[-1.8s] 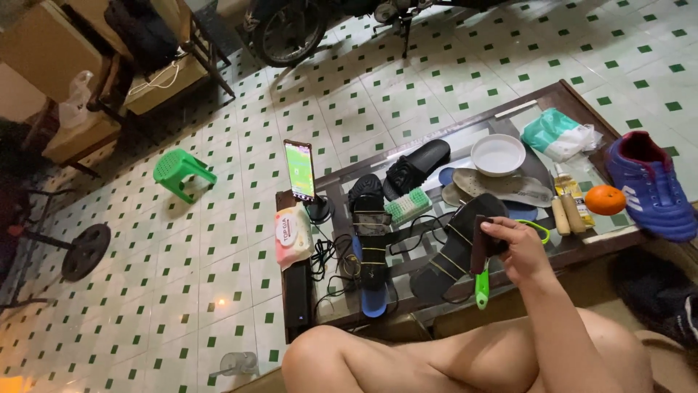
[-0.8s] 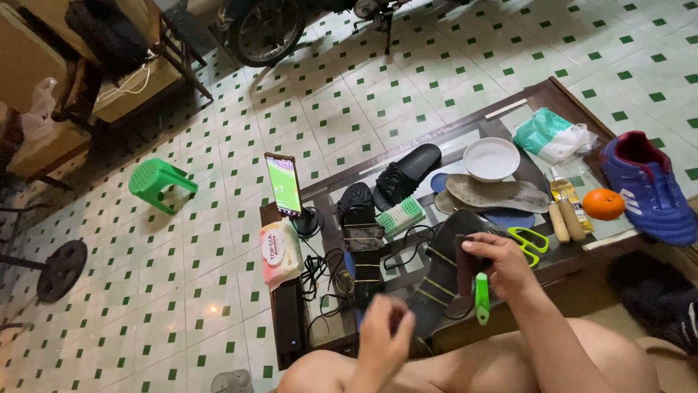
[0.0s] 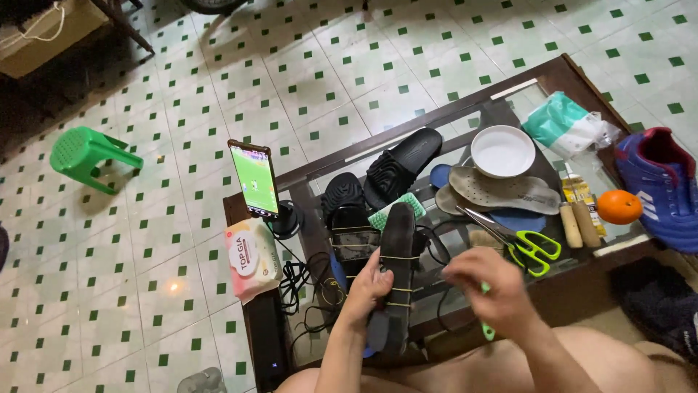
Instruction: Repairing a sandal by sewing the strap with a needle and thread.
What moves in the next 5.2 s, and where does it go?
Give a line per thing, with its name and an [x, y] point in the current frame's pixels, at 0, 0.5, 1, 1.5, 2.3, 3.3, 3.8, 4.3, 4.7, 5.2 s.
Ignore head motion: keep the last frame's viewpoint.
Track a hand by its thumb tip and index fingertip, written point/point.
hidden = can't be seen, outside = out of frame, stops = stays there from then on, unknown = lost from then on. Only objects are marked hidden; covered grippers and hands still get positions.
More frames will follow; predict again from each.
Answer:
black sandal wrapped in rubber bands: [395, 277] [399, 280] [402, 278] [392, 274] [385, 269] [381, 268] [374, 264] [368, 264] stops
dark brown sandpaper piece: [455, 281] [442, 266] [436, 272] [430, 275] [418, 283] [422, 277] [418, 281] [412, 294] stops
left hand: [394, 276]/[394, 243] [395, 278]/[396, 251] [399, 280]/[394, 248] [390, 270]/[382, 242] [383, 268]/[371, 237] [380, 269]/[358, 237] [371, 265]/[351, 236] [364, 263]/[349, 236] stops
right hand: [457, 281]/[448, 272] [428, 288]/[420, 281] [428, 285]/[421, 278] [443, 280]/[430, 271] [420, 285]/[415, 282] [415, 290]/[409, 284] [423, 283]/[414, 281] [414, 295]/[411, 290] [416, 294]/[412, 292] [409, 305]/[407, 302]

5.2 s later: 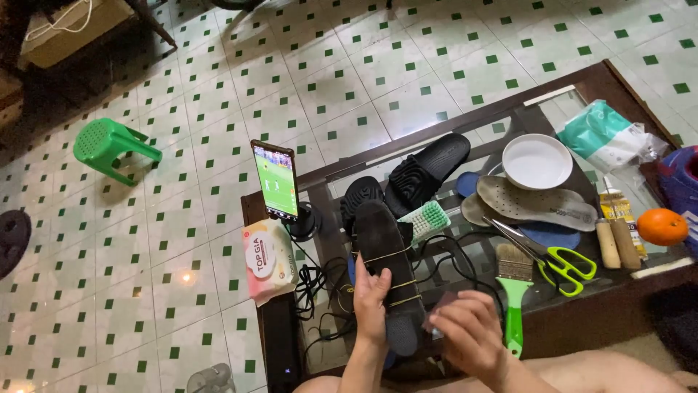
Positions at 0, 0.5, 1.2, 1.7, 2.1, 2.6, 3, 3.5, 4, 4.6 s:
black sandal wrapped in rubber bands: [393, 276] [394, 276] [395, 277] [402, 281] [404, 280] [408, 281] [404, 278] [405, 279] [400, 278] [398, 279]
dark brown sandpaper piece: [441, 309] [447, 305] [448, 312] [443, 303] [444, 306] [449, 295] [445, 296] [450, 300] [457, 304] hidden
left hand: [386, 271]/[373, 241] [385, 270]/[373, 241] [390, 272]/[380, 240] [395, 276]/[381, 242] [400, 278]/[381, 243] [402, 279]/[383, 242] [399, 277]/[380, 242] [402, 279]/[381, 244] [399, 281]/[376, 248] [397, 282]/[381, 261]
right hand: [433, 319]/[432, 317] [444, 313]/[439, 309] [441, 328]/[435, 321] [441, 307]/[440, 302] [441, 308]/[440, 305] [440, 309]/[437, 306] [438, 310]/[434, 306] [454, 303]/[448, 297] [457, 295]/[437, 290] [425, 305]/[429, 312]

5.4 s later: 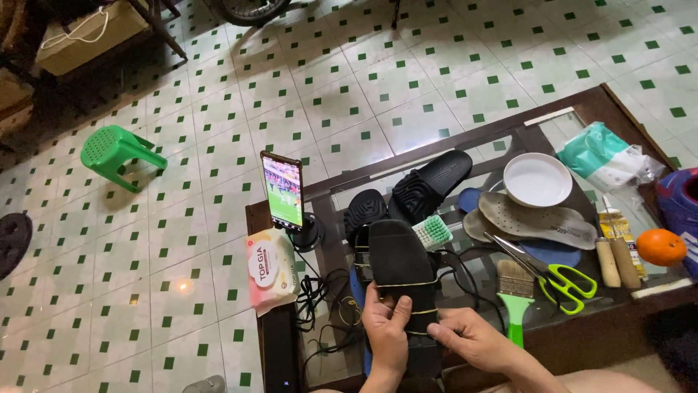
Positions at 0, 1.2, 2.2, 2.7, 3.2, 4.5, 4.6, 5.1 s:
black sandal wrapped in rubber bands: [409, 295] [439, 298] [416, 304] [421, 310] [425, 306] [436, 316] stops
left hand: [407, 300]/[395, 277] [418, 304]/[420, 308] [402, 290]/[410, 284] [421, 296]/[412, 299] [425, 309]/[413, 295] [429, 318]/[426, 303] [427, 317]/[425, 304] [421, 315]/[420, 302]
right hand: [432, 331]/[447, 349] [446, 327]/[462, 348] [471, 291]/[462, 280] [440, 314]/[430, 301] [442, 310]/[437, 299] [464, 318]/[461, 309] [465, 312]/[462, 308] [464, 311]/[458, 302]

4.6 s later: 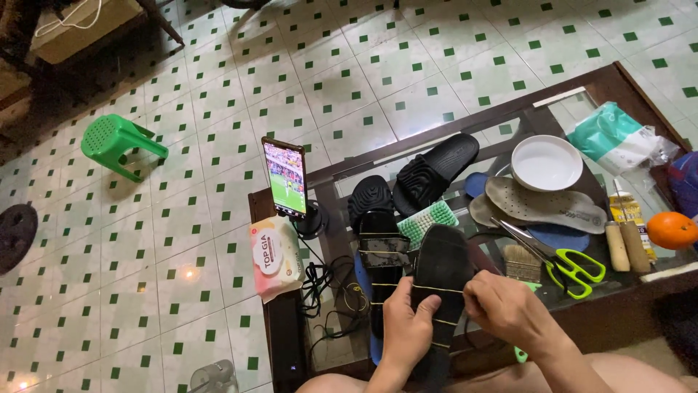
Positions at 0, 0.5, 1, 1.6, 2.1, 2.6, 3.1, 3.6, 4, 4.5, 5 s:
black sandal wrapped in rubber bands: [442, 302] [437, 303] [438, 306] [430, 297] [452, 292] [453, 299] [455, 300] [466, 297] [466, 305] [469, 296] [464, 312]
left hand: [434, 303]/[431, 290] [428, 301]/[426, 288] [431, 304]/[431, 293] [423, 290]/[421, 275] [414, 288]/[423, 274] [425, 299]/[430, 285] [433, 290]/[436, 286] [419, 281]/[422, 278] [413, 277]/[417, 273] [423, 280]/[424, 269] [430, 297]/[435, 291]
right hand: [473, 298]/[470, 294] [472, 297]/[466, 288] [475, 288]/[475, 287] [462, 292]/[450, 276] [472, 273]/[451, 269] [461, 285]/[455, 269] [461, 289]/[460, 273] [467, 283]/[467, 274] [468, 286]/[465, 280] [476, 273]/[463, 267] [461, 277]/[442, 285]

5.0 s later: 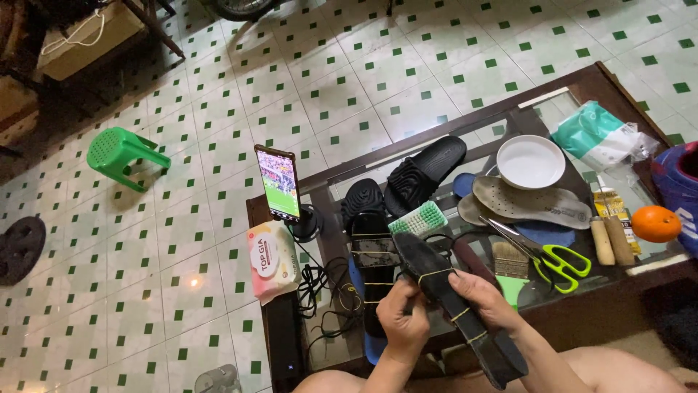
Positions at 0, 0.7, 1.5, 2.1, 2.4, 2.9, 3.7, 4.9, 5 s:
black sandal wrapped in rubber bands: [455, 309] [452, 307] [440, 311] [437, 307] [422, 308] [434, 320] [449, 326] stops
left hand: [421, 295]/[425, 289] [418, 295]/[421, 285] [423, 289]/[425, 272] [428, 289]/[416, 268] [406, 279]/[429, 282] [429, 301]/[452, 327] [445, 311]/[481, 328] [455, 312]/[486, 325] [457, 314]/[484, 327]
right hand: [453, 276]/[435, 284] [458, 284]/[441, 273] [461, 289]/[451, 285] [460, 281]/[455, 296] [464, 287]/[439, 295] [446, 294]/[443, 256] [464, 276]/[455, 263] [458, 281]/[458, 262] [460, 275]/[459, 266]

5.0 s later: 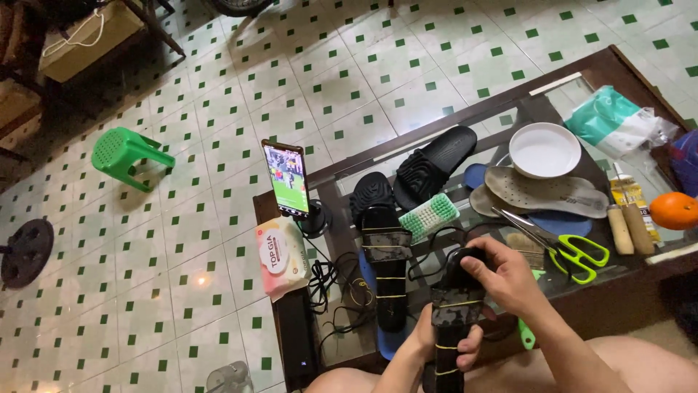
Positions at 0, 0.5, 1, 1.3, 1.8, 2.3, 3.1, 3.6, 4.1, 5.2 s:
black sandal wrapped in rubber bands: [456, 319] [454, 323] [457, 330] [457, 330] [461, 324] [448, 303] [434, 288] [435, 288] [437, 287] [407, 285]
left hand: [462, 304]/[490, 316] [457, 302]/[488, 320] [459, 309]/[488, 324] [459, 309]/[489, 327] [459, 297]/[485, 317] [436, 277]/[462, 285] [419, 270]/[451, 272] [419, 268]/[452, 271] [421, 268]/[453, 270] [386, 265]/[418, 255]
right hand: [464, 265]/[463, 255] [463, 280]/[458, 258] [477, 281]/[464, 261] [474, 283]/[466, 267] [490, 277]/[470, 250] [455, 275]/[451, 250] [465, 278]/[456, 274] [464, 279]/[450, 271] [475, 282]/[461, 274] [492, 269]/[508, 251]

